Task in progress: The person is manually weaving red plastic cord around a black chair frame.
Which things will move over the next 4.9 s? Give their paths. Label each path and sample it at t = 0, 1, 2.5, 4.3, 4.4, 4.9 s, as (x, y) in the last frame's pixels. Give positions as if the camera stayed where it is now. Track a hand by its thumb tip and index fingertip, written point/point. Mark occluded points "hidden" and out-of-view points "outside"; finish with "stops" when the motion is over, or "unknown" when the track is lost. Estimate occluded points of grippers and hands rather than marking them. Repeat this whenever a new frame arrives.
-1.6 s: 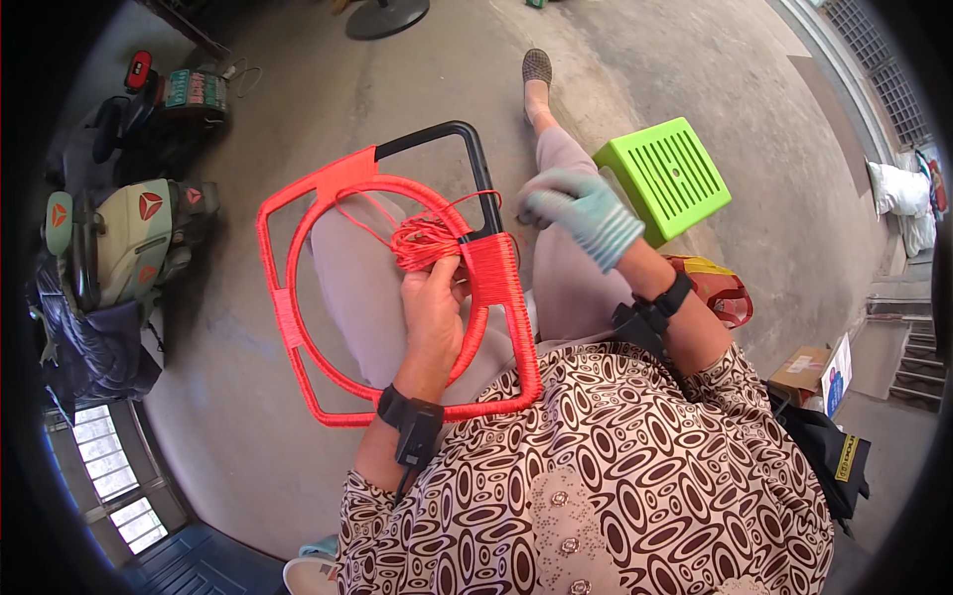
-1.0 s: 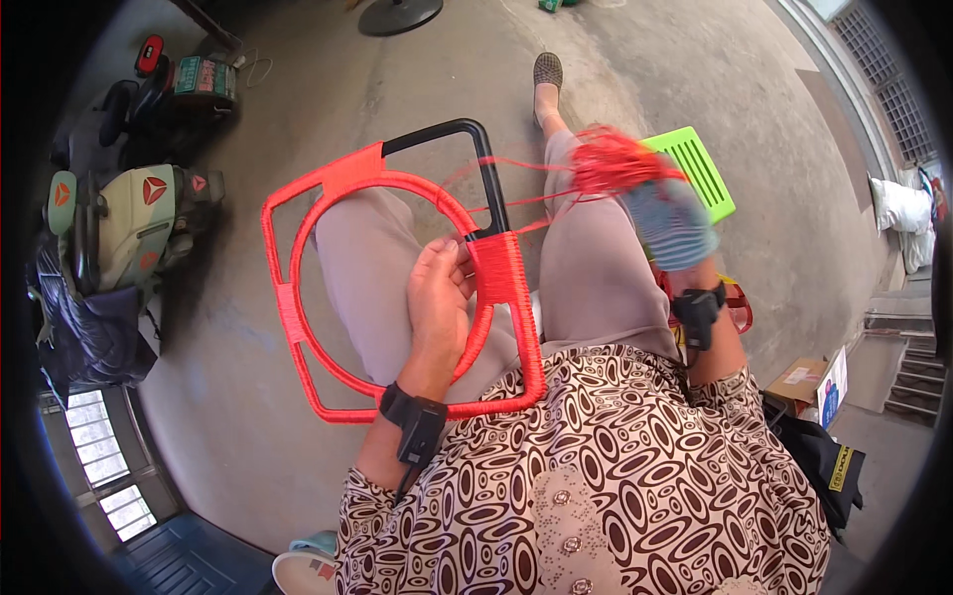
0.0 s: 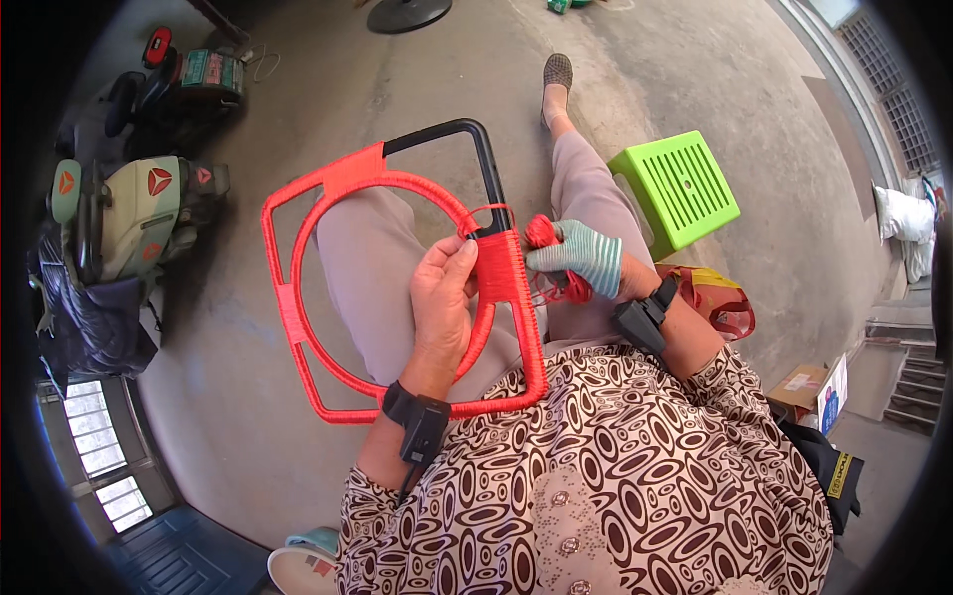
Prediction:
bundle of red plastic cord: (554, 256) (702, 212) (551, 200) (552, 242) stops
left hand: (468, 245)/(472, 238) (457, 235)/(473, 243) (441, 242)/(444, 230) (475, 251)/(468, 244) (478, 249)/(470, 242) (478, 245)/(476, 246)
right hand: (531, 251)/(519, 245) (713, 171)/(698, 175) (549, 186)/(556, 174) (510, 215)/(525, 232) stops

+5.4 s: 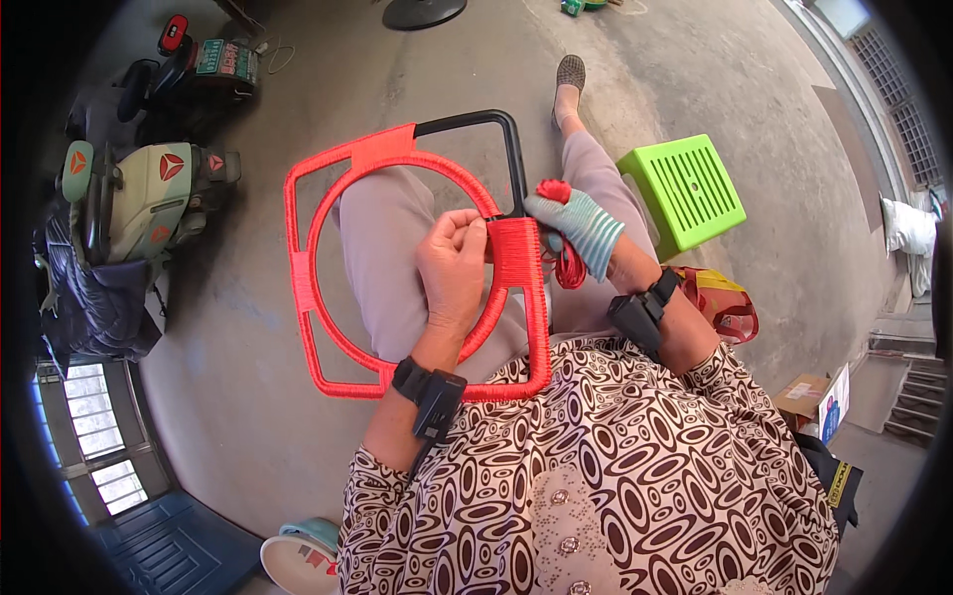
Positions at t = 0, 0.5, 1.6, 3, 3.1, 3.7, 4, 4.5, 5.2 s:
bundle of red plastic cord: (564, 234) (617, 155) (436, 211) (583, 238) (575, 245) (616, 220) (759, 219) (553, 277) (561, 173)
left hand: (482, 219)/(485, 220) (457, 218)/(478, 221) (455, 226)/(459, 215) (469, 231)/(474, 222) (470, 231)/(475, 222) (486, 229)/(493, 228) (505, 232)/(518, 226) (489, 244)/(490, 237) (456, 238)/(449, 227)
right hand: (527, 208)/(531, 222) (601, 147)/(612, 133) (517, 223)/(507, 213) (573, 194)/(567, 209) (556, 206)/(554, 226) (608, 168)/(604, 189) (782, 196)/(770, 204) (523, 267)/(513, 224) (561, 171)/(556, 153)

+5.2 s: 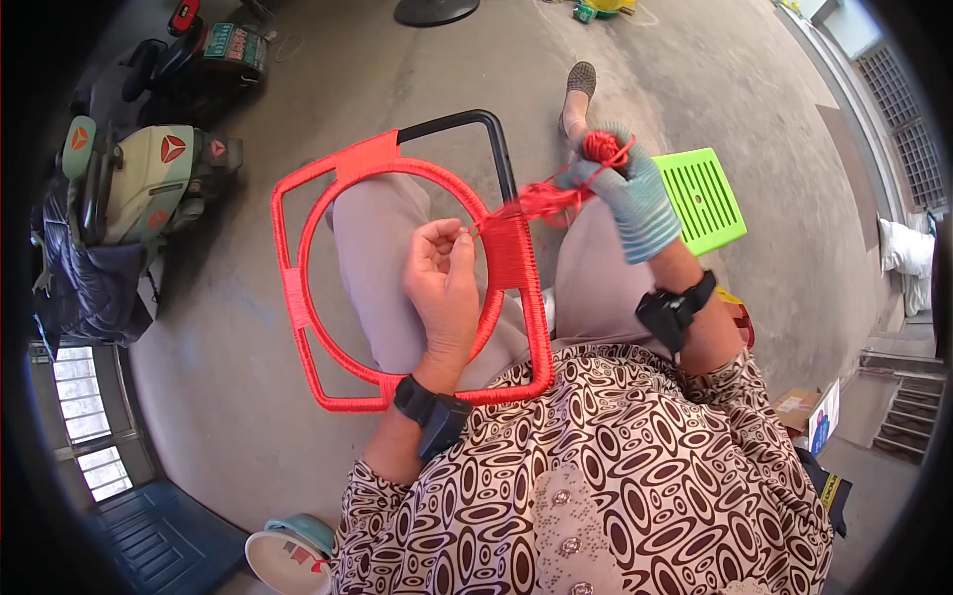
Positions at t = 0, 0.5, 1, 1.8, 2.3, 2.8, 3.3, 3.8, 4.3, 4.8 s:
bundle of red plastic cord: (573, 178) (619, 229) (556, 249) (568, 249) (736, 238) (577, 250) (581, 234) (557, 236) stops
left hand: (463, 237)/(456, 226) (482, 237)/(477, 229) (487, 231)/(484, 229) (478, 220)/(483, 216) (472, 224)/(481, 224) (471, 220)/(485, 224) (512, 235)/(530, 232) (489, 237)/(484, 229) stops
right hand: (573, 176)/(569, 158) (596, 181)/(596, 193) (519, 221)/(526, 238) (541, 227)/(534, 217) (746, 186)/(737, 184) (565, 203)/(557, 222) (596, 163)/(593, 193) (518, 189)/(529, 216) stops

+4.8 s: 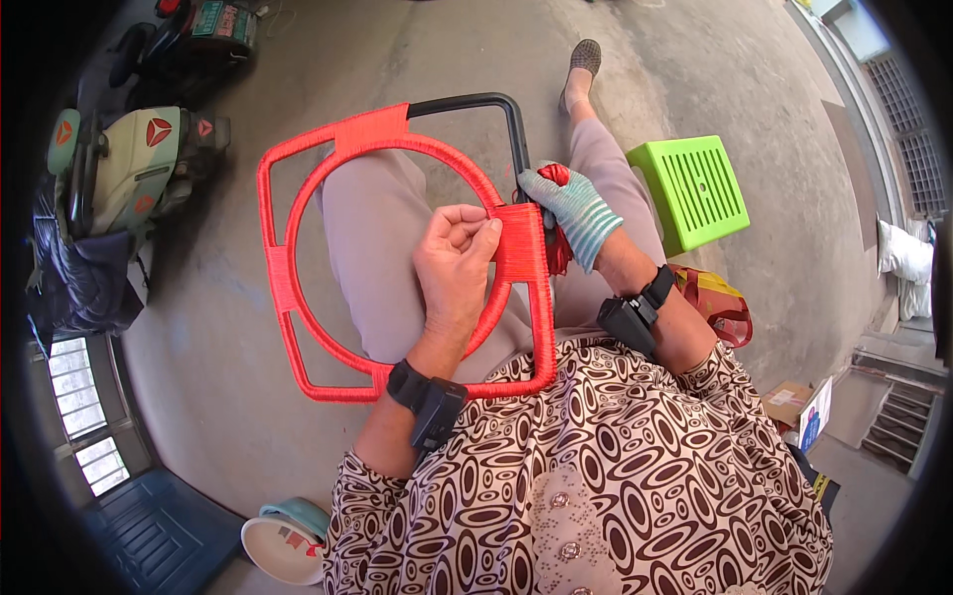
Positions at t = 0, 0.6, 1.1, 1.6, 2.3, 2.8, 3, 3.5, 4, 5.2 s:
bundle of red plastic cord: (557, 223) (556, 224) (559, 226) (475, 190) (440, 201) (620, 171) (621, 168) (674, 172) (574, 249) (548, 242)
left hand: (493, 222)/(481, 214) (480, 212)/(481, 204) (477, 204)/(481, 202) (431, 200)/(438, 179) (477, 225)/(480, 208) (471, 213)/(472, 190) (476, 214)/(468, 189) (474, 215)/(477, 203) stops
right hand: (519, 174)/(529, 199) (518, 174)/(528, 199) (533, 166)/(533, 189) (508, 185)/(489, 157) (518, 213)/(503, 212) (671, 137)/(645, 134) (700, 126)/(662, 119) (693, 108)/(673, 113) (532, 198)/(527, 211) (509, 208)/(514, 216)

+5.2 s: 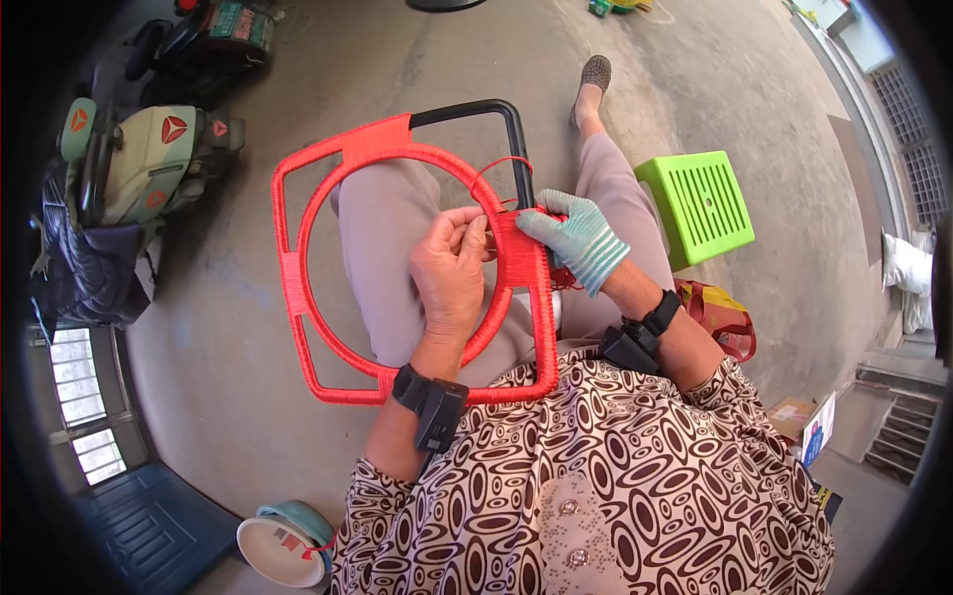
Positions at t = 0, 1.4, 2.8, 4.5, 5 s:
black chair frame wrapped in red cord: (410, 256) (409, 257) (335, 314) (384, 284) (384, 284)
bundle of red plastic cord: (557, 253) (607, 235) (606, 327) (462, 200) (526, 165)
left hand: (481, 218)/(485, 215) (494, 223)/(488, 219) (299, 303)/(352, 273) (464, 234)/(463, 223) (466, 238)/(457, 223)
right hand: (520, 219)/(525, 227) (644, 154)/(626, 165) (601, 318)/(586, 305) (490, 167)/(467, 182) (549, 156)/(546, 137)

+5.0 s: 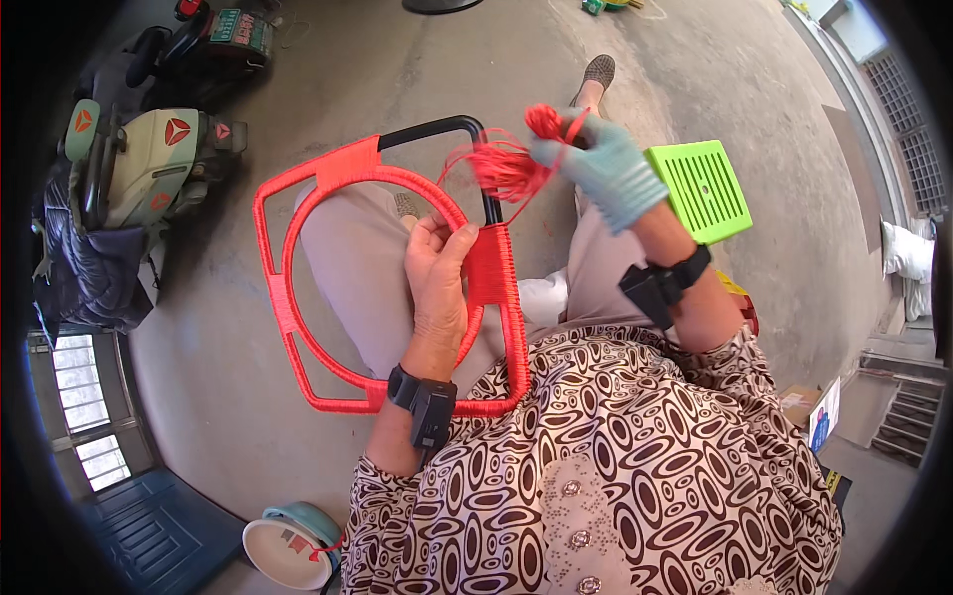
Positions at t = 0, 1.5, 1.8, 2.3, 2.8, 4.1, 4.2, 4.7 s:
bundle of red plastic cord: (524, 153) (562, 214) (598, 199) (473, 166) (459, 179) (553, 228) (549, 238) (615, 221)
left hand: (468, 225)/(459, 212) (484, 227)/(482, 223) (472, 221)/(472, 217) (467, 215)/(451, 201) (478, 216)/(481, 201) (474, 226)/(464, 223) (475, 226)/(464, 223) (467, 215)/(467, 213)
right hand: (545, 143)/(542, 127) (562, 165)/(550, 186) (570, 166)/(572, 175) (478, 184)/(454, 177) (496, 211)/(502, 215) (509, 233)/(518, 240) (505, 246)/(516, 250) (583, 214)/(587, 216)

